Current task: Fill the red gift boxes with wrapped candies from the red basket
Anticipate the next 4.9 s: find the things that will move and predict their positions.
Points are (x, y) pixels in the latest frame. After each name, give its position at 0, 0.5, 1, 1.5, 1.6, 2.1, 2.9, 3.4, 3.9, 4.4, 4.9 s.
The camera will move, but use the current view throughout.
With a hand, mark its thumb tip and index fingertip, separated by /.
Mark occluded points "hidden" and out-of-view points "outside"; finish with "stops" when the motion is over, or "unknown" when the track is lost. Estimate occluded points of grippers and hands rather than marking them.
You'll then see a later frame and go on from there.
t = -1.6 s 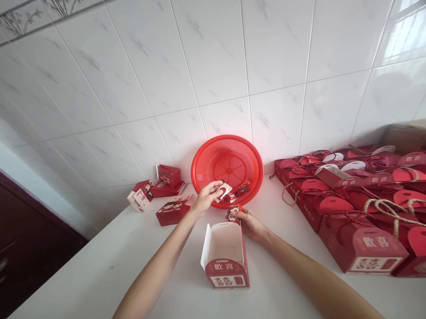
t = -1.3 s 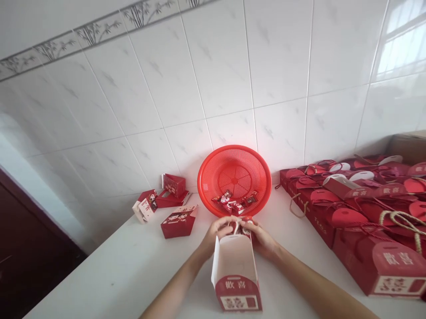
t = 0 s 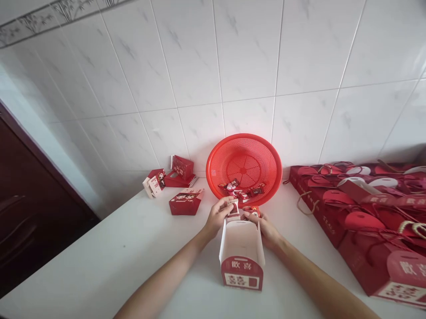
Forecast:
bunch of red wrapped candies: (252, 213) (252, 214) (253, 215) (255, 211) (255, 209) (253, 207) (251, 209) (263, 201) (257, 212) stops
red and white candy packet: (234, 208) (236, 191) (241, 182) (240, 189) (240, 189) hidden hidden hidden hidden hidden hidden
red candy with white pattern: hidden hidden hidden hidden hidden hidden hidden hidden (251, 190) (249, 181) (244, 184)
left hand: (235, 204)/(235, 200) (238, 186)/(238, 175) (241, 185)/(242, 180) (248, 209)/(250, 210) (250, 206)/(252, 207) (252, 203)/(249, 198) (249, 201)/(248, 195) (243, 190)/(248, 188) (253, 195)/(257, 190) (248, 179)/(252, 174) (239, 181)/(245, 176)
right hand: (245, 212)/(244, 210) (245, 213)/(244, 212) (244, 215)/(244, 213) (244, 214)/(245, 207) (246, 209)/(245, 204) (253, 194)/(247, 198) (245, 207)/(245, 205) (258, 197)/(260, 194) (252, 213)/(253, 208) (255, 209)/(253, 203) (254, 209)/(255, 204)

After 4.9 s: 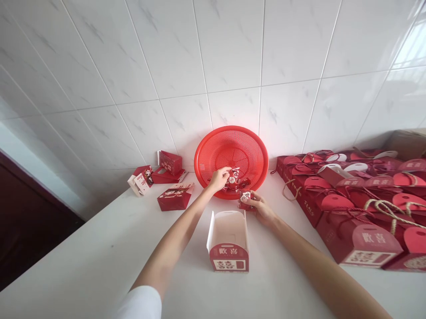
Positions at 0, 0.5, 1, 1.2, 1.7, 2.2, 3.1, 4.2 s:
red candy with white pattern: (233, 176) (230, 184) (234, 188) (235, 191) (234, 190) hidden hidden hidden
left hand: (228, 174)/(233, 169) (226, 179)/(233, 178) (235, 188)/(241, 187) (234, 188)/(239, 186) (237, 189)/(237, 183) (240, 192)/(240, 187) (236, 197)/(240, 191) (243, 198)/(240, 201)

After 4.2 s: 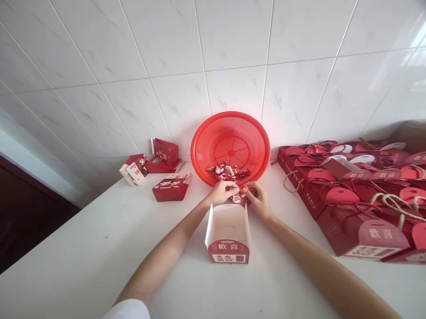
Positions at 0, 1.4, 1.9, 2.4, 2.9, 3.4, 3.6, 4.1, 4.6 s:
bunch of red wrapped candies: (241, 196) (240, 195) (241, 193) (241, 186) (232, 179) (224, 214) (213, 235) stops
red candy with white pattern: hidden hidden hidden (226, 177) (211, 159) (191, 156) (197, 159) (217, 199) (209, 207)
red candy packet with white label: hidden hidden hidden hidden hidden (204, 178) (212, 183) (257, 193) (246, 193)
left hand: (243, 190)/(239, 193) (245, 192)/(239, 195) (240, 183)/(240, 184) (236, 177)/(237, 171) (219, 160)/(219, 149) (203, 156)/(200, 142) (209, 160)/(206, 146) (229, 196)/(238, 170) (215, 217)/(222, 218)
right hand: (242, 187)/(244, 190) (246, 185)/(246, 190) (247, 181)/(247, 185) (244, 179)/(244, 178) (236, 183)/(237, 177) (224, 212)/(211, 202) (226, 197)/(224, 188) (254, 187)/(254, 183) (248, 190)/(244, 175)

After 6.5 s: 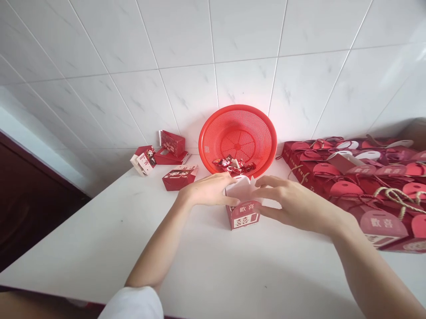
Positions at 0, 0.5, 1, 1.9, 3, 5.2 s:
red gift box with white lining: (243, 204) (241, 205) (242, 206) (243, 206) (244, 212) outside
left hand: (243, 204)/(242, 187) (250, 198)/(240, 186) (243, 184)/(248, 186) (237, 198)/(251, 175) (241, 198)/(242, 202) (242, 193)/(247, 199)
right hand: (256, 206)/(239, 199) (262, 234)/(248, 223) unknown

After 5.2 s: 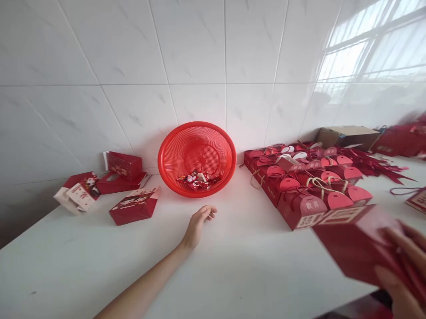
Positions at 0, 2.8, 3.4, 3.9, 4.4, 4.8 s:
cartoon couple gift box: (77, 194) (83, 162) (199, 233) (199, 231) (198, 239) (198, 238)
left hand: (209, 209)/(215, 213) (56, 166)/(49, 147) (210, 207)/(200, 212) (200, 182)/(204, 193) (203, 183)/(205, 177) (207, 171)/(213, 167)
right hand: (354, 264)/(365, 231) (203, 296)/(187, 276) (212, 243)/(211, 225) (214, 250)/(213, 225) (226, 221)/(216, 217) (226, 220)/(217, 218)

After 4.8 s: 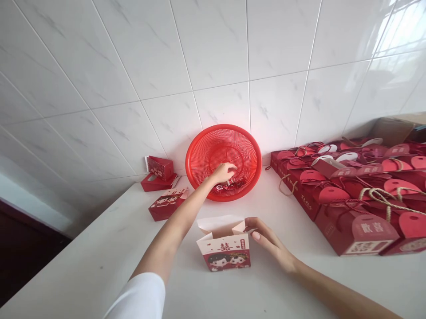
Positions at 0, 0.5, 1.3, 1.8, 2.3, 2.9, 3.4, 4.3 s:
small dark wrapped candy: hidden (234, 171) (256, 186) (256, 186) (255, 185) hidden hidden hidden
white and red wrapped candy: hidden hidden hidden (231, 170) (249, 175) (247, 177) (254, 174) (233, 166)
left hand: (232, 173)/(238, 169) (236, 171)/(240, 169) (224, 191)/(228, 189) (223, 173)/(226, 171) (221, 181)/(225, 177) (194, 206)/(197, 214) (208, 208)/(207, 216) (217, 174)/(220, 173)
right hand: (253, 231)/(243, 226) (256, 209)/(248, 210) (251, 173)/(249, 179) (251, 177)/(252, 181) (249, 178)/(253, 177) (244, 175)/(248, 177) (250, 175)/(256, 175) (230, 170)/(234, 167)

